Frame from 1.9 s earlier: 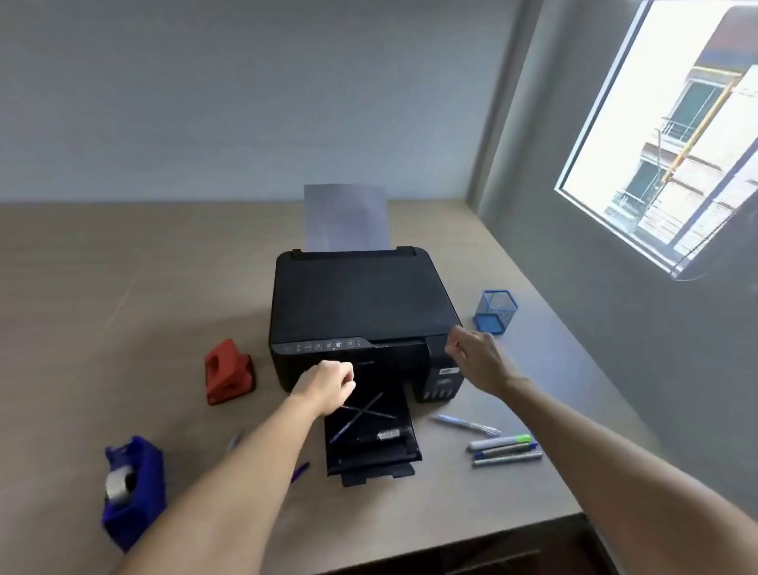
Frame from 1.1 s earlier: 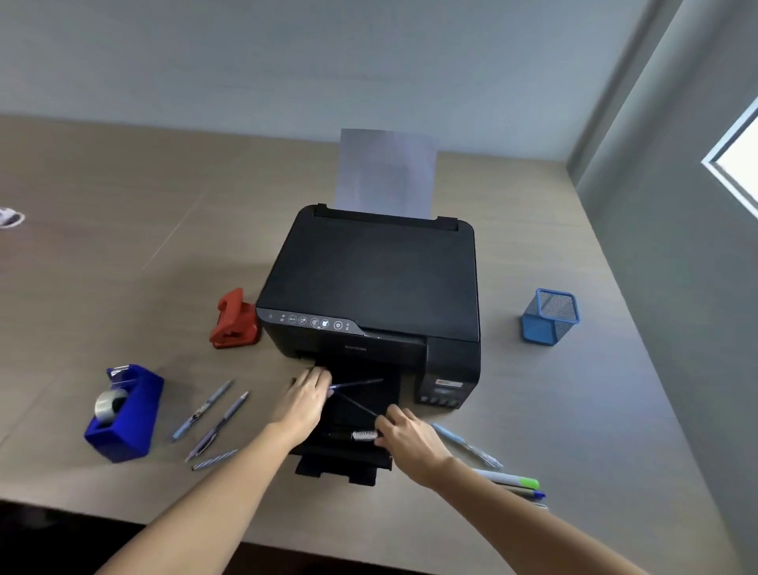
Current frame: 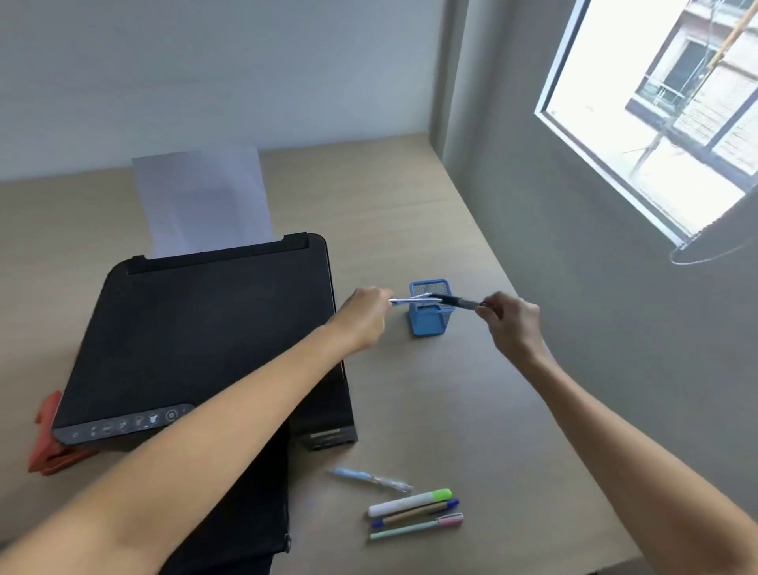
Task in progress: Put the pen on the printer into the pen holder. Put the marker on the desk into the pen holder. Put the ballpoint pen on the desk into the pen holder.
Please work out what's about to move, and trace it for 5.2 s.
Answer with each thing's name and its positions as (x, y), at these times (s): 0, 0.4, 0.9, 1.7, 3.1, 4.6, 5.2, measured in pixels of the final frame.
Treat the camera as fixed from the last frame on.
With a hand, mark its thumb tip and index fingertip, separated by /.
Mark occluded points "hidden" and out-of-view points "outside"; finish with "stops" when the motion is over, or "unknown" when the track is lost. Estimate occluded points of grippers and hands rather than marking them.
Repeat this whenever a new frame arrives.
pair of thin blue pens: (410, 300) (434, 305) (424, 309) (424, 309) (424, 309) hidden hidden
light blue clear pen: (372, 479) (372, 479) (372, 479) (425, 348) hidden hidden hidden
white marker with green cap: (410, 503) (410, 503) (410, 503) (436, 456) (449, 300) stops
brown pen with blue cap: (415, 513) (415, 513) (415, 513) (415, 513) (412, 513) (427, 286) hidden
left hand: (380, 304)/(379, 317) (417, 302)/(415, 299) (410, 449)/(413, 445) (406, 358)/(404, 360) (385, 532)/(381, 521) (405, 268)/(399, 259) (18, 456)/(31, 446)
right hand: (481, 309)/(483, 308) (464, 301)/(461, 294) (450, 457)/(445, 456) (474, 453)/(475, 458) (438, 510)/(438, 502) (454, 260)/(455, 268) (155, 331)/(148, 334)

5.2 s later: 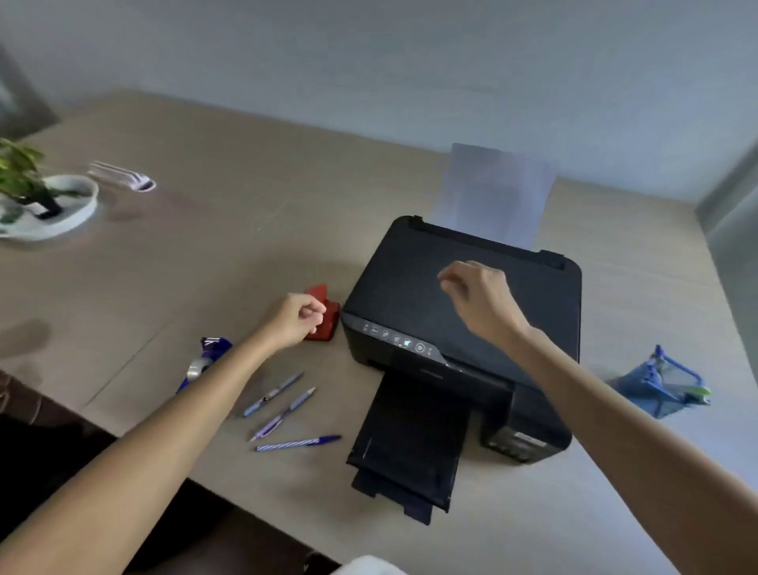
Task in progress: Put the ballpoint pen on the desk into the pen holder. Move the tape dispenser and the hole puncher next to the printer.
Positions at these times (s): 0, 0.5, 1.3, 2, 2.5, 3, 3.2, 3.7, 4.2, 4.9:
pair of gray-blue ballpoint pens: (278, 404) (278, 404) (280, 386) (628, 317) (671, 379) hidden hidden hidden hidden hidden
blue striped ballpoint pen: (297, 443) (297, 443) (290, 410) outside (700, 380) hidden hidden hidden hidden hidden
blue mesh pen holder: (657, 388) (657, 388) (657, 388) (657, 388) (657, 388) (639, 378) (619, 370) stops
red hole puncher: (322, 313) (322, 313) (322, 313) (322, 313) (322, 313) (322, 313) (322, 313) (322, 313) (322, 313) (303, 314)
left hand: (317, 320)/(325, 317) (282, 420)/(278, 409) (267, 398)/(260, 396) (606, 315)/(613, 306) (661, 364)/(658, 359) (621, 337)/(627, 362) (610, 339)/(622, 360) (617, 322)/(606, 339) (428, 244)/(443, 260) (212, 381)/(202, 370)
right hand: (450, 282)/(440, 281) (318, 400)/(316, 401) (323, 404)/(325, 405) outside (733, 393)/(712, 388) (695, 369)/(666, 374) (657, 357)/(638, 375) (711, 347)/(685, 354) (533, 228)/(512, 243) (302, 307)/(326, 302)

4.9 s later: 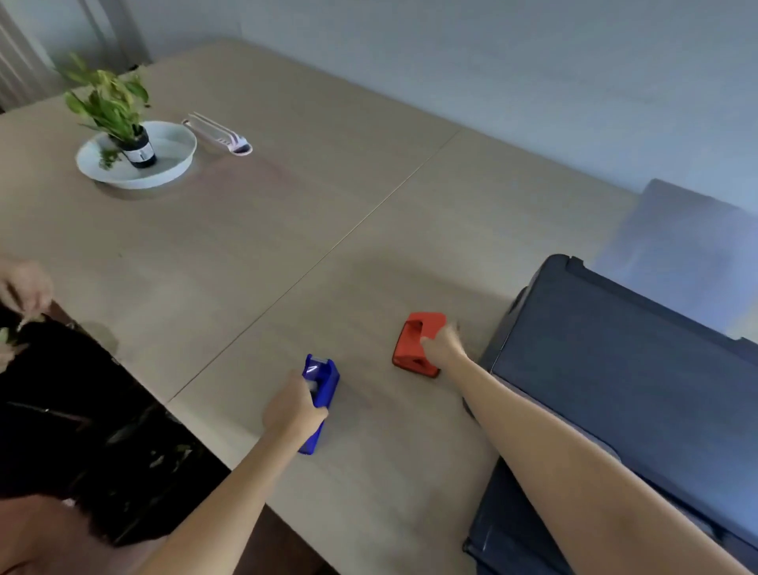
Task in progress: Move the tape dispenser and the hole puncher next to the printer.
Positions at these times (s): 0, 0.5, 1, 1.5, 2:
blue tape dispenser: (315, 401) (326, 368) (717, 525) outside outside
red hole puncher: (419, 344) (446, 308) outside outside outside
left hand: (320, 406)/(309, 389) (347, 375)/(340, 366) outside outside outside
right hand: (423, 339)/(446, 335) (452, 313)/(452, 312) outside outside outside

